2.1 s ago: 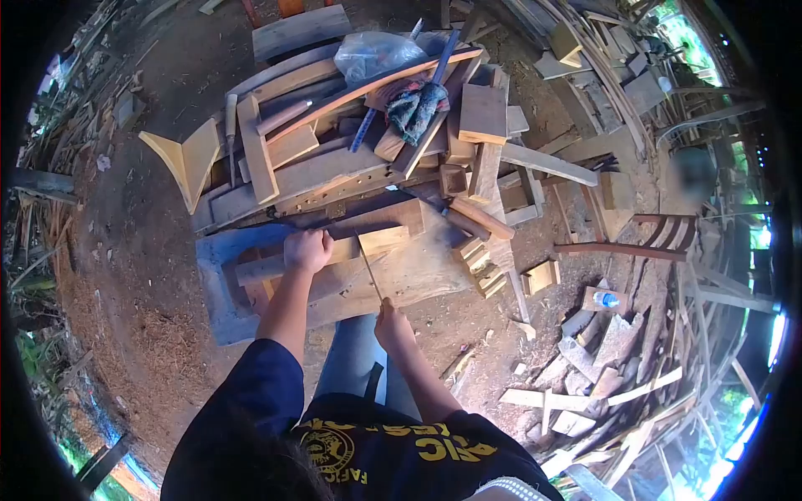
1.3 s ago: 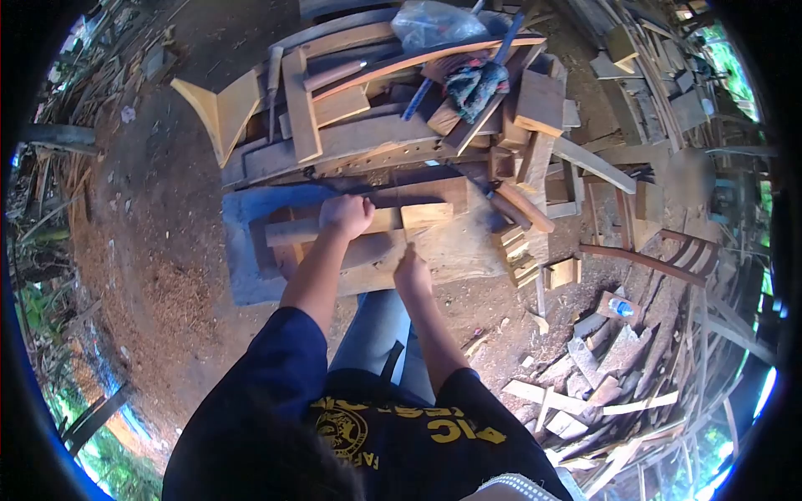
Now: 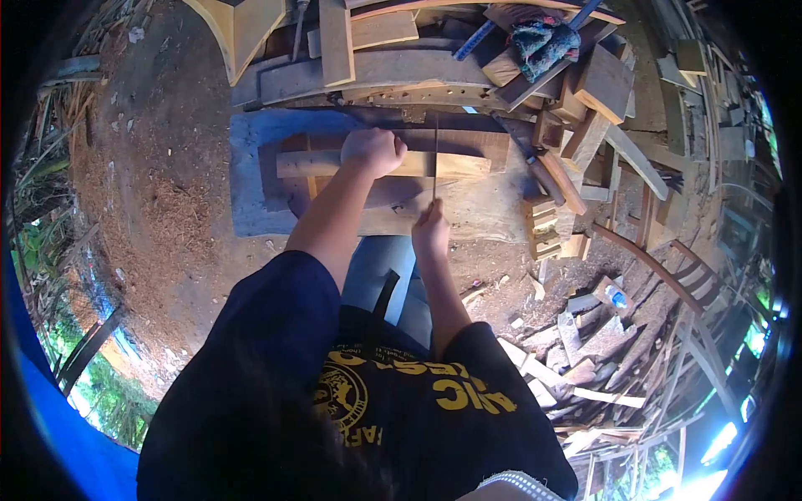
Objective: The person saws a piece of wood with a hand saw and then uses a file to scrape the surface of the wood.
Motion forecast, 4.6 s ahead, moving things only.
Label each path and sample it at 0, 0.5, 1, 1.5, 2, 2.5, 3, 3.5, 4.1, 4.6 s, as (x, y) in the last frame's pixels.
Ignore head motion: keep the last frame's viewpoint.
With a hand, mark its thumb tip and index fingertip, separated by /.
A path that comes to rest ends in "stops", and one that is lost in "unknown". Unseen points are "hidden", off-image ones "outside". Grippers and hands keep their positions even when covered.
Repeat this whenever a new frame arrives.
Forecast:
thin-bladed hand saw: (435, 163) (432, 187) (432, 212) (432, 176) (433, 163) (430, 204) (443, 206) (445, 212) (441, 175) (442, 179)
left hand: (397, 142)/(382, 153) (397, 143)/(383, 153) (399, 141)/(385, 151) (398, 143)/(384, 152) (399, 142)/(386, 151) (399, 136)/(380, 142) (409, 164)/(400, 144) (398, 156)/(399, 146) (398, 148)/(396, 146) (399, 144)/(395, 146)
right hand: (428, 209)/(431, 204) (423, 230)/(431, 220) (422, 256)/(434, 242) (422, 224)/(432, 213) (426, 211)/(433, 204) (419, 257)/(427, 246) (440, 262)/(447, 250) (440, 261)/(445, 254) (436, 228)/(442, 221) (435, 228)/(442, 218)

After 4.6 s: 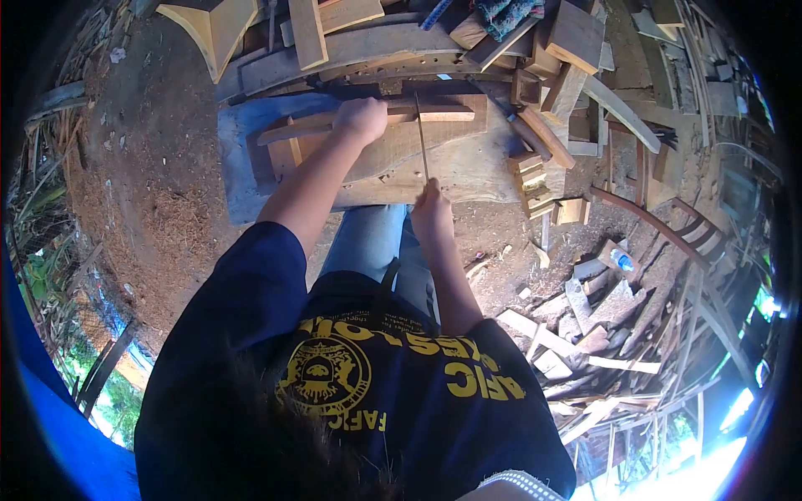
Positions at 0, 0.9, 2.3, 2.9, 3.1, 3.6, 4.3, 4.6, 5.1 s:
thin-bladed hand saw: (422, 142) (423, 148) (425, 145) (419, 124) (423, 150) (424, 145) (425, 147) (423, 130) (422, 140)
left hand: (377, 114)/(374, 117) (376, 115)/(375, 114) (378, 118)/(379, 114) (386, 133)/(379, 115) (377, 128)/(380, 116) (375, 125)/(376, 118) stops

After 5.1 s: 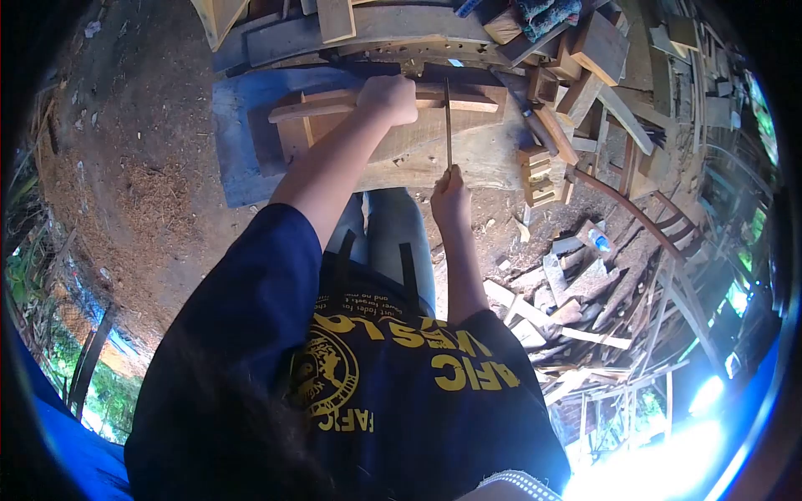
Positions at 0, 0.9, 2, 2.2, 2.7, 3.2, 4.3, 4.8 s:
thin-bladed hand saw: (449, 130) (449, 124) (453, 131) (451, 121) (449, 100) (453, 108) (448, 133) (448, 118)
right hand: (444, 171)/(446, 168) (451, 174)/(452, 171) (456, 180)/(458, 177) (456, 173)/(457, 163) (454, 154)/(456, 142) (457, 157)/(455, 149) (452, 187)/(456, 172) (452, 170)/(456, 158)

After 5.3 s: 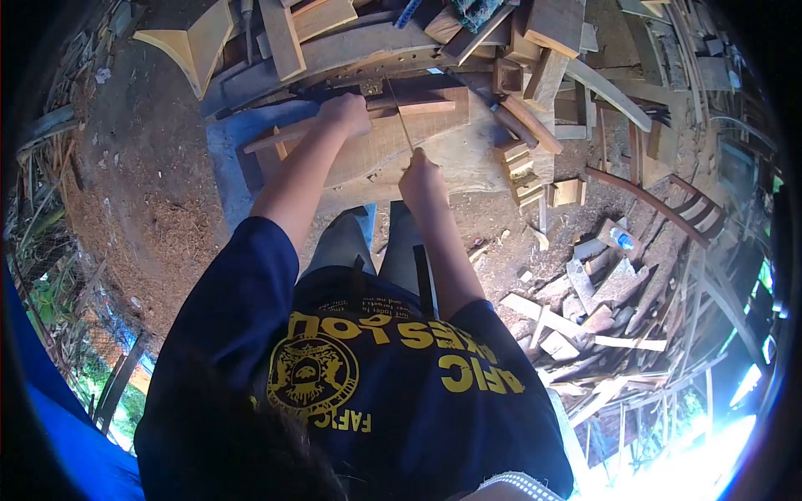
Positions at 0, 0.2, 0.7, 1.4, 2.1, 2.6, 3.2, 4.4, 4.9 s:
thin-bladed hand saw: (402, 119) (412, 144) (407, 135) (403, 126) (396, 94) (399, 111) (408, 151) (404, 133) (408, 141)
right hand: (412, 169)/(416, 158) (423, 194)/(426, 181) (414, 188)/(420, 178) (403, 172)/(409, 168) (398, 144)/(403, 136) (401, 153)/(405, 148) (410, 190)/(413, 187) (410, 184)/(415, 175) (412, 184)/(415, 180)

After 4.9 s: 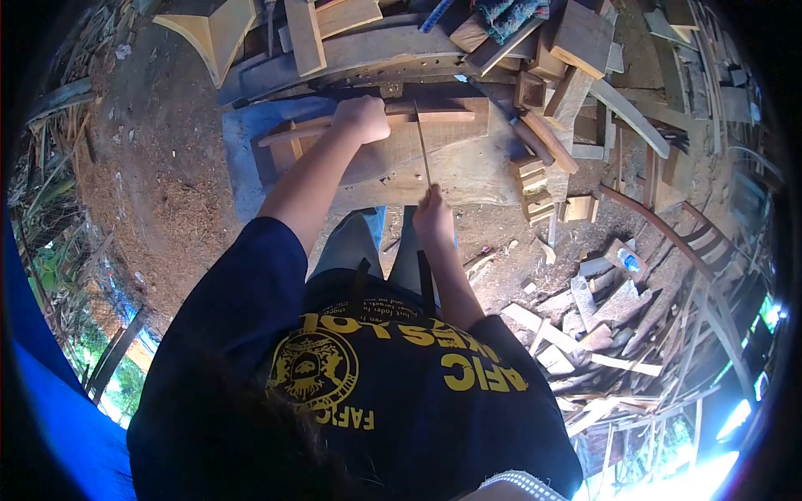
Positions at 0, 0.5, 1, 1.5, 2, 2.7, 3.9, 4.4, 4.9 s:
thin-bladed hand saw: (424, 149) (422, 140) (417, 118) (417, 116) (422, 139) (417, 117) (433, 152) (421, 124) (417, 115)
right hand: (424, 193)/(427, 189) (423, 188)/(428, 186) (421, 170)/(424, 163) (423, 162)/(425, 160) (428, 189)/(430, 184) (419, 164)/(423, 163) (423, 192)/(424, 194) (417, 168)/(420, 166) (418, 163)/(422, 159)

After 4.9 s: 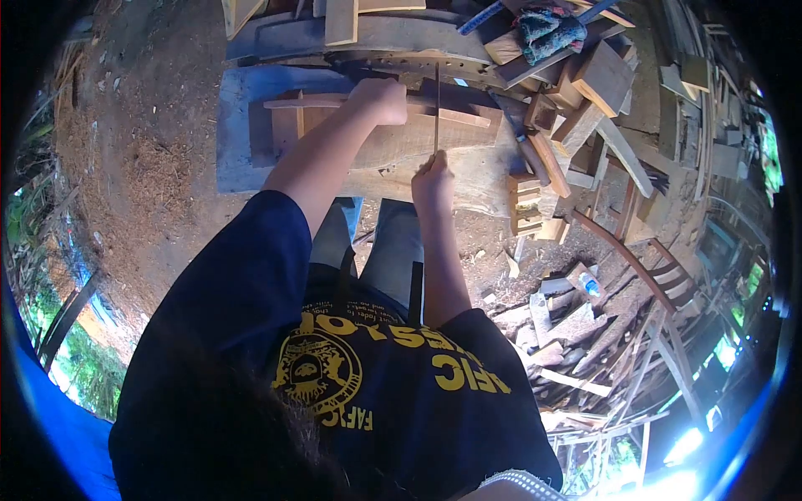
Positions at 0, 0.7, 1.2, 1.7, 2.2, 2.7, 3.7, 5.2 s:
thin-bladed hand saw: (437, 113) (437, 117) (437, 114) (436, 136) (437, 111) (435, 128) (438, 105) (437, 116)
left hand: (391, 111)/(390, 105) (391, 111)/(389, 107) (397, 116)/(391, 106) (415, 117)/(400, 106) (415, 118)/(402, 107) (414, 118)/(401, 106) (414, 117)/(403, 106) (404, 118)/(403, 108)
right hand: (428, 160)/(432, 157) (427, 167)/(431, 160) (430, 162)/(432, 159) (428, 181)/(430, 178) (432, 158)/(431, 158) (425, 175)/(428, 172) (427, 155)/(433, 146) (435, 169)/(437, 162)

